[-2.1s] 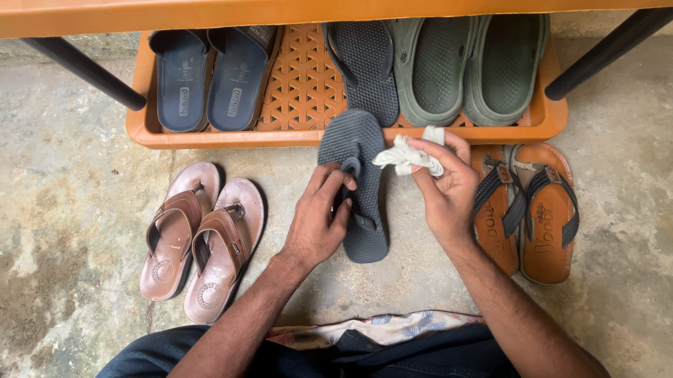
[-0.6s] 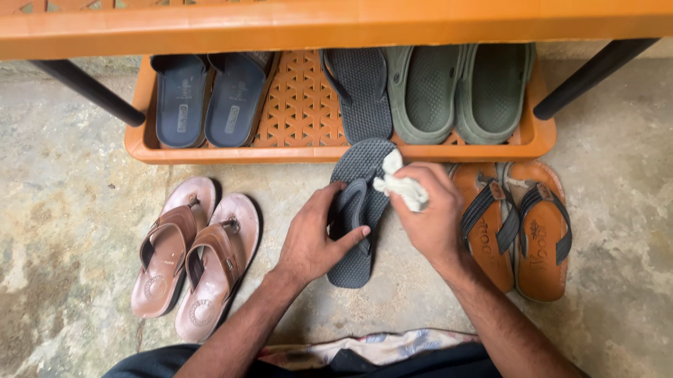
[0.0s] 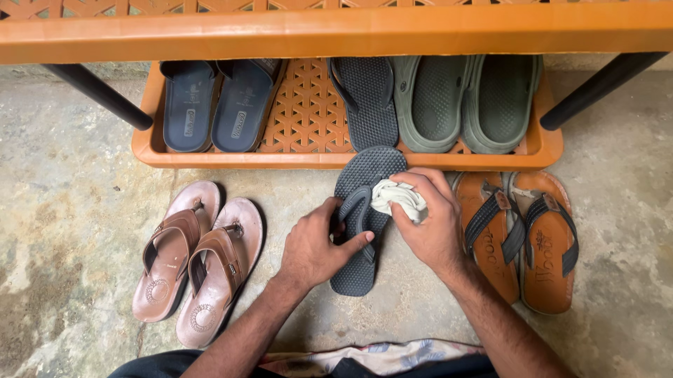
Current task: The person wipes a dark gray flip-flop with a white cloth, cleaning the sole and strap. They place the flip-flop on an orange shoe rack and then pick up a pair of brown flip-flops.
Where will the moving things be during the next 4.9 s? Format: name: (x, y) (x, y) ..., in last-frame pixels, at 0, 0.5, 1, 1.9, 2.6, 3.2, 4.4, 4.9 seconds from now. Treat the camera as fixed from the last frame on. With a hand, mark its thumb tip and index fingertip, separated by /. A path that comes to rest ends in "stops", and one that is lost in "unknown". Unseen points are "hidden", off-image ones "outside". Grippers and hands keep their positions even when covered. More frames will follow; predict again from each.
white cloth: (397, 198) (395, 197) (394, 205) (397, 201) (394, 189) (380, 226) (388, 185) (390, 185)
left hand: (371, 241)/(341, 210) (348, 228)/(340, 219) (353, 233)/(339, 218) (354, 234)/(341, 220) stops
right hand: (393, 206)/(395, 182) (391, 209)/(391, 193) (391, 211)/(388, 195) (384, 209)/(394, 183) (387, 210)/(390, 207) (378, 235)/(376, 221) (399, 197)/(403, 177) (397, 202)/(402, 167)

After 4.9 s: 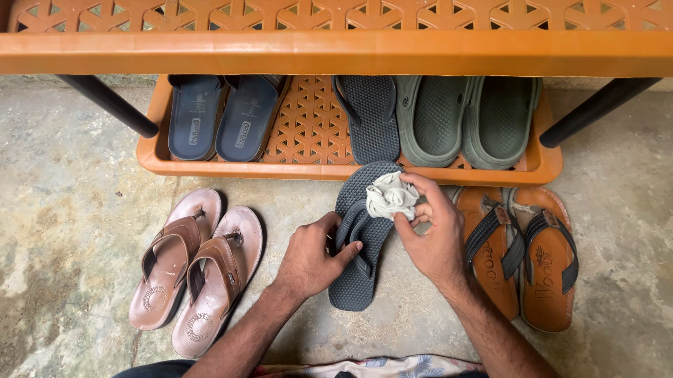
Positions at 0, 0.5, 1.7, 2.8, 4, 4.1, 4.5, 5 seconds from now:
dark gray flip-flop: (361, 235) (362, 234) (366, 235) (369, 217) (316, 108) (315, 108) (313, 110) (310, 114)
white cloth: (391, 196) (389, 200) (377, 248) (421, 193) (381, 253) (380, 254) (377, 254) (375, 252)
left hand: (357, 249)/(340, 233) (357, 247)/(341, 230) (353, 244)/(345, 234) (375, 266)/(364, 247) (350, 129)/(305, 76) (343, 141)/(313, 84) (313, 138)/(295, 67) (290, 117)/(289, 71)
right hand: (398, 213)/(404, 179) (395, 217)/(397, 185) (385, 257)/(383, 242) (419, 203)/(424, 189) (392, 266)/(389, 254) (390, 268)/(387, 257) (388, 267)/(385, 255) (385, 265)/(382, 254)

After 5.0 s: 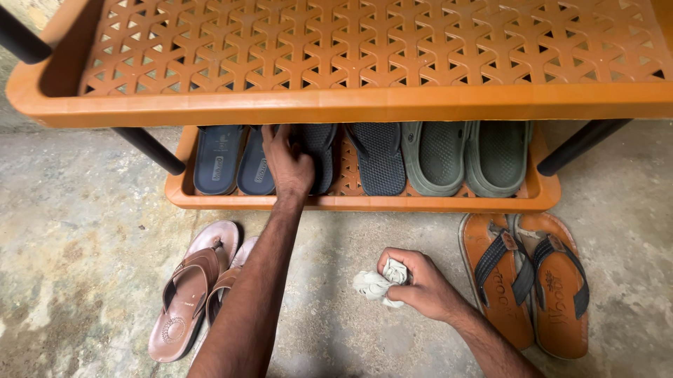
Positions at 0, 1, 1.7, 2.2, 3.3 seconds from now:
dark gray flip-flop: (316, 155) (326, 144) (314, 155) stops
white cloth: (380, 281) (385, 274) (471, 252) (400, 267) (371, 264)
pair of tan flip-flops with black straps: (527, 282) (527, 282) (510, 282) (437, 297) (389, 299)
pair of pinkish-brown leather sandals: (206, 294) (206, 294) (206, 294) (210, 309) (262, 282)
left hand: (298, 158)/(297, 119) (352, 167)/(325, 143) (280, 249)/(277, 227) (242, 281)/(220, 238) (273, 260)/(263, 241)
right hand: (390, 294)/(387, 283) (391, 290)/(375, 268) (469, 256)/(475, 249) (397, 271)/(406, 269) (370, 273)/(366, 263)

